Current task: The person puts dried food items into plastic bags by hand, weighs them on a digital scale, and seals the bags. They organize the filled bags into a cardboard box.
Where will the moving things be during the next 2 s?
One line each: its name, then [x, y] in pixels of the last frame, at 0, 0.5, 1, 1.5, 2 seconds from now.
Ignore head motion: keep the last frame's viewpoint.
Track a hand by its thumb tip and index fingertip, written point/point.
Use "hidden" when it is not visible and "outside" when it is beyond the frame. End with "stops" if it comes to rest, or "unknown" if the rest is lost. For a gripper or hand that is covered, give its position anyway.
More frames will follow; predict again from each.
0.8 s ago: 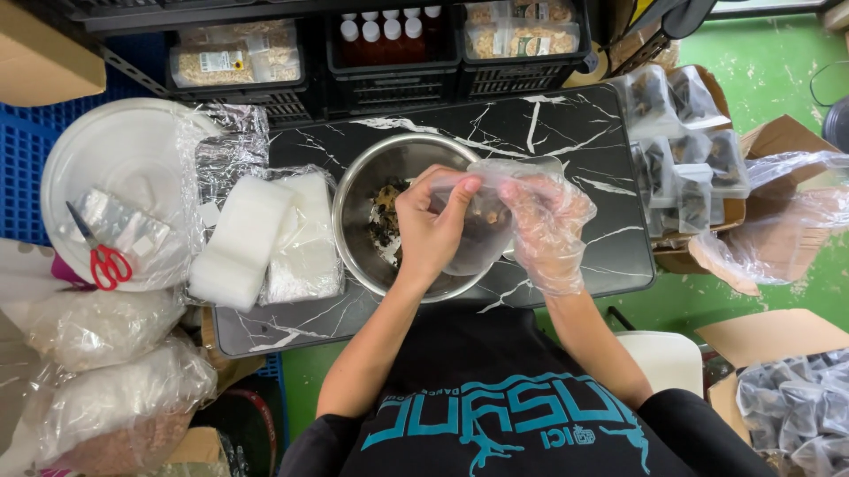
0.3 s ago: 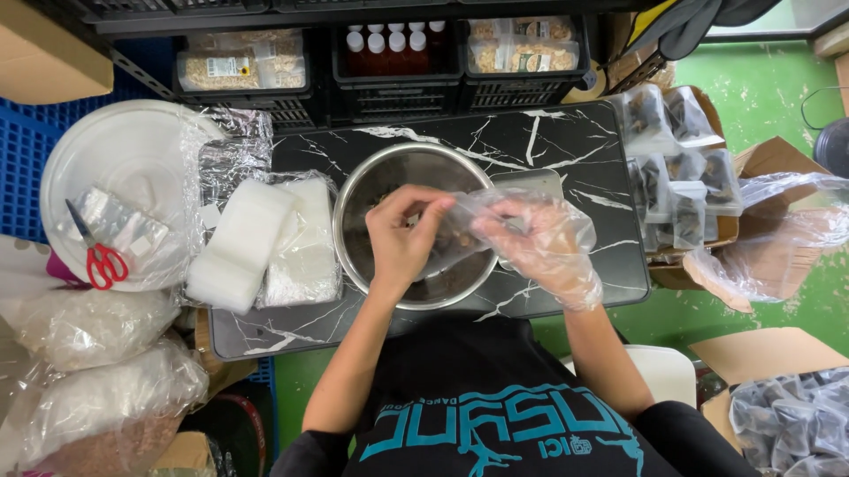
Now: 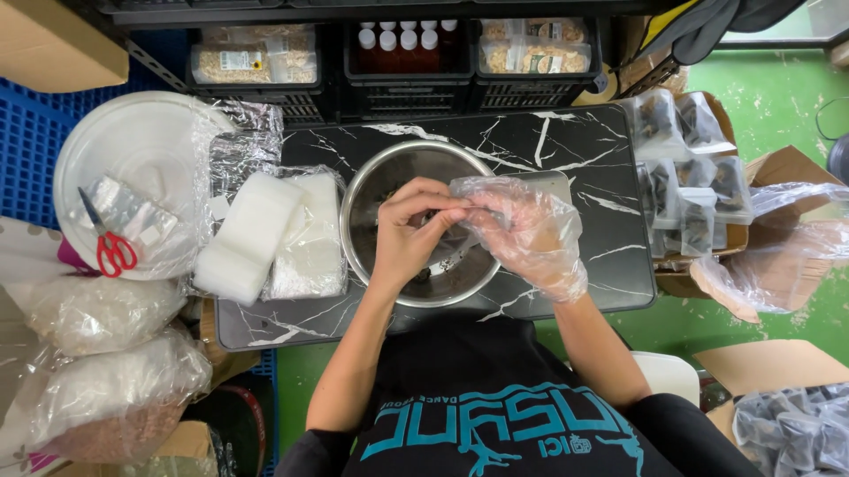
clear plastic bag of dried food: [456, 236] [461, 233] [632, 138] [602, 146] [602, 146]
left hand: [467, 207]/[465, 198] [448, 190]/[442, 183] [336, 246]/[312, 225] [307, 224]/[266, 208] [306, 251]/[309, 246]
right hand: [469, 208]/[460, 203] [520, 230]/[507, 231] [687, 141]/[670, 161] [624, 148]/[658, 121] [333, 255]/[315, 225]

